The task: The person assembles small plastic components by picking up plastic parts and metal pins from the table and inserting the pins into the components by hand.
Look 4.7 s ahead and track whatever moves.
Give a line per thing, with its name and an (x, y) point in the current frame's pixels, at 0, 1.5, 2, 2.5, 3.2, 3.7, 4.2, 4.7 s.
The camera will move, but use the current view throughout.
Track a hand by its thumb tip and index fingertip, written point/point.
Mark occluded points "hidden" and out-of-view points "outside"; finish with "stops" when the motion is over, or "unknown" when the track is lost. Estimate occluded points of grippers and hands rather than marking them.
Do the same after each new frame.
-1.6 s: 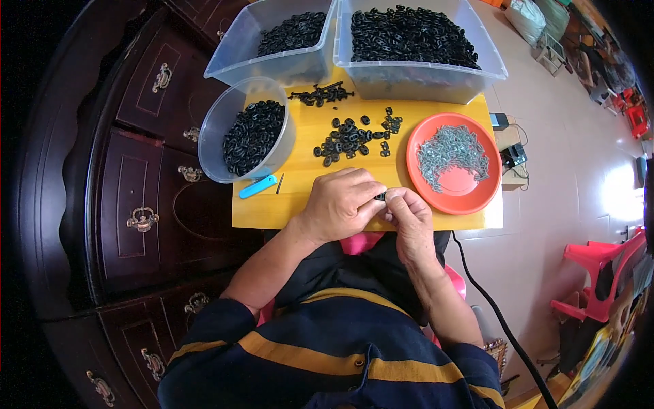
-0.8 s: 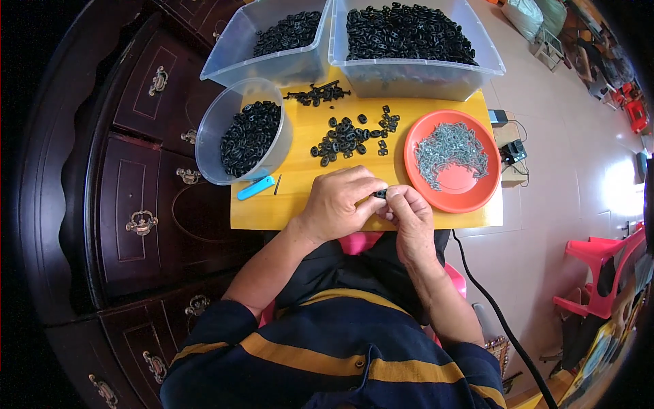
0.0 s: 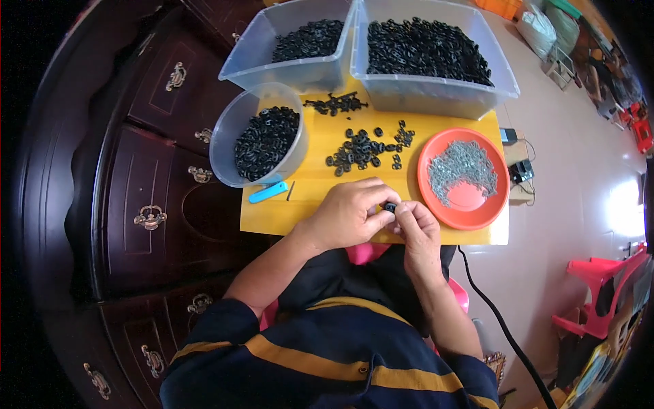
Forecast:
small black plastic insert: (396, 166) hidden (404, 181) hidden hidden hidden hidden hidden
left hand: (391, 215)/(397, 202) (398, 167)/(396, 164) (398, 178)/(395, 177) (401, 192)/(408, 187) (466, 196)/(479, 194) (466, 203)/(470, 199) (470, 204)/(470, 201) (421, 185)/(423, 184)
right hand: (402, 206)/(393, 212) (372, 227)/(370, 224) (406, 202)/(392, 204) (405, 201)/(400, 198) (362, 231)/(359, 225) (361, 231)/(357, 225) (362, 232)/(359, 226) (385, 213)/(382, 208)

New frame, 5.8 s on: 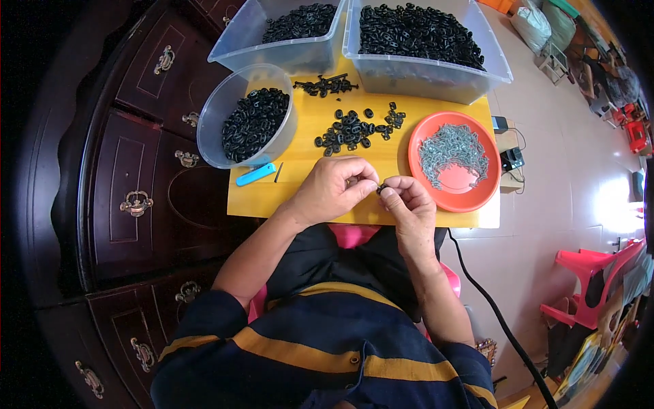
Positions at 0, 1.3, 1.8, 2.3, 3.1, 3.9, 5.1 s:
black oval plastic shell: (366, 143) (366, 143) (366, 143) (370, 162) (372, 172) hidden (365, 182)
left hand: (372, 184)/(371, 182) (375, 188)/(374, 184) (361, 151)/(366, 135) (371, 166)/(371, 158) (370, 180)/(379, 168) (357, 176)/(364, 170) (363, 190)/(368, 176)

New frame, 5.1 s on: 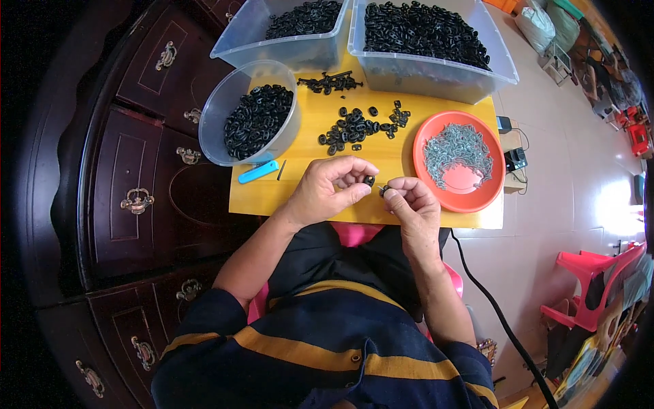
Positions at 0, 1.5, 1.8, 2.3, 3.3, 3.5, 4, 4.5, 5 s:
black oval plastic shell: (369, 181) (381, 187) (382, 186) (391, 185) stops
left hand: (366, 190)/(372, 175) (375, 195)/(390, 183) (377, 196)/(394, 184) (389, 198)/(396, 174) (387, 196)/(393, 181) (389, 197)/(394, 182) (393, 198)/(397, 183) stops
right hand: (388, 193)/(390, 185) (388, 192)/(388, 184) (390, 192)/(390, 183) (398, 189)/(399, 180) (403, 184)/(403, 182) (403, 185)/(405, 183) stops

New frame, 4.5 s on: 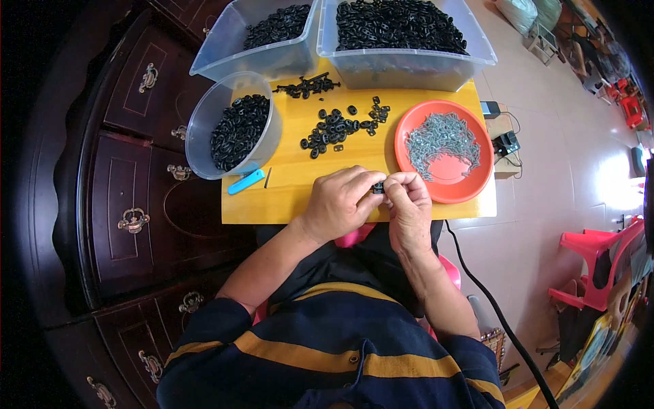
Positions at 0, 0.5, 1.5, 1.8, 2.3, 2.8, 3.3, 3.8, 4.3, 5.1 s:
small black plastic insert: (371, 132) (371, 132) (371, 132) (371, 132) (371, 132) (371, 132) (369, 143) (368, 154) (366, 162) hidden
left hand: (380, 195)/(381, 178) (379, 194)/(379, 179) (380, 198)/(383, 178) (378, 195)/(380, 181) (357, 192)/(360, 185) (304, 94)/(307, 81) (371, 151)/(371, 133) (368, 158)/(368, 149) (363, 165)/(357, 158) (361, 182)/(368, 176)
right hand: (390, 182)/(394, 181) (388, 182)/(391, 182) (390, 181)/(392, 181) (389, 183)/(391, 184) (373, 193)/(376, 191) (365, 199)/(367, 196) (356, 205)/(356, 203) (355, 205)/(356, 202) (353, 201)/(353, 197) (370, 182)/(371, 178)

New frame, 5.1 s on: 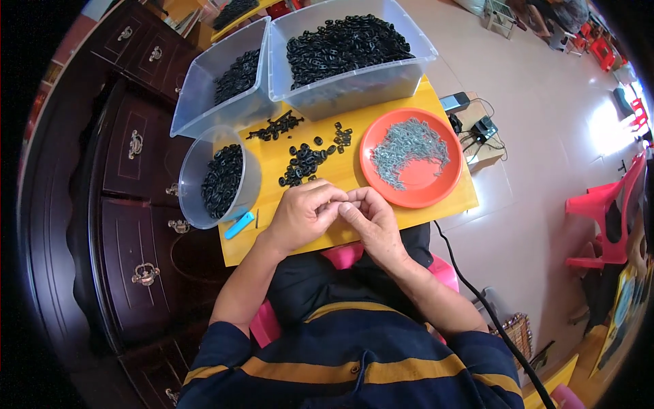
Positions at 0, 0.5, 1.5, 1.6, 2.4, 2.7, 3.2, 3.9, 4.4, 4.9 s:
left hand: (336, 207)/(341, 200) (376, 172)/(394, 156) (429, 181)/(434, 176) (429, 181)/(434, 176) (436, 176)/(432, 173) (438, 176)/(434, 174) (436, 172)/(434, 171) (433, 167)/(436, 162) (408, 162)/(415, 156) (404, 157)/(413, 146)
right hand: (344, 204)/(346, 201) (329, 229)/(334, 232) (325, 241)/(326, 238) (325, 241)/(326, 238) (326, 240)/(327, 237) (325, 238)/(328, 238) (326, 239)/(330, 238) (325, 243)/(331, 242) (325, 241)/(330, 239) (335, 224)/(335, 222)

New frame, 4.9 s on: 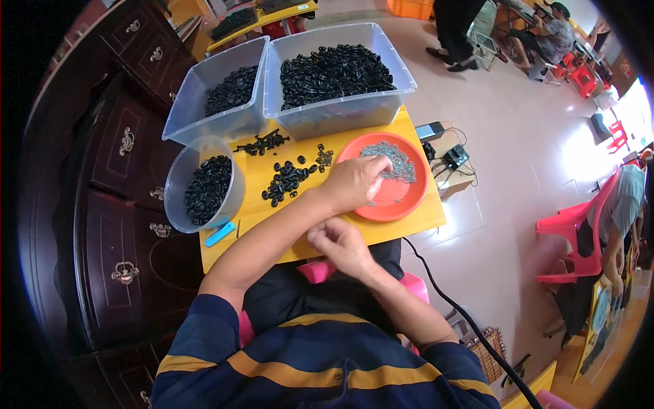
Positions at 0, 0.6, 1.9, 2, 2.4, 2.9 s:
small black plastic insert: hidden (363, 204) hidden hidden hidden (323, 214)
small silver metal pin: hidden (361, 188) (363, 202) (359, 207) (338, 202) (321, 212)
left hand: (378, 178)/(387, 168) (352, 190)/(362, 177) (354, 204)/(361, 196) (352, 209)/(357, 203) (334, 204)/(335, 203) (316, 212)/(318, 208)
right hand: (312, 237)/(312, 236) (368, 191)/(361, 194) (383, 195)/(385, 193) (388, 193)/(392, 190) (359, 199)/(358, 201) (325, 215)/(326, 216)

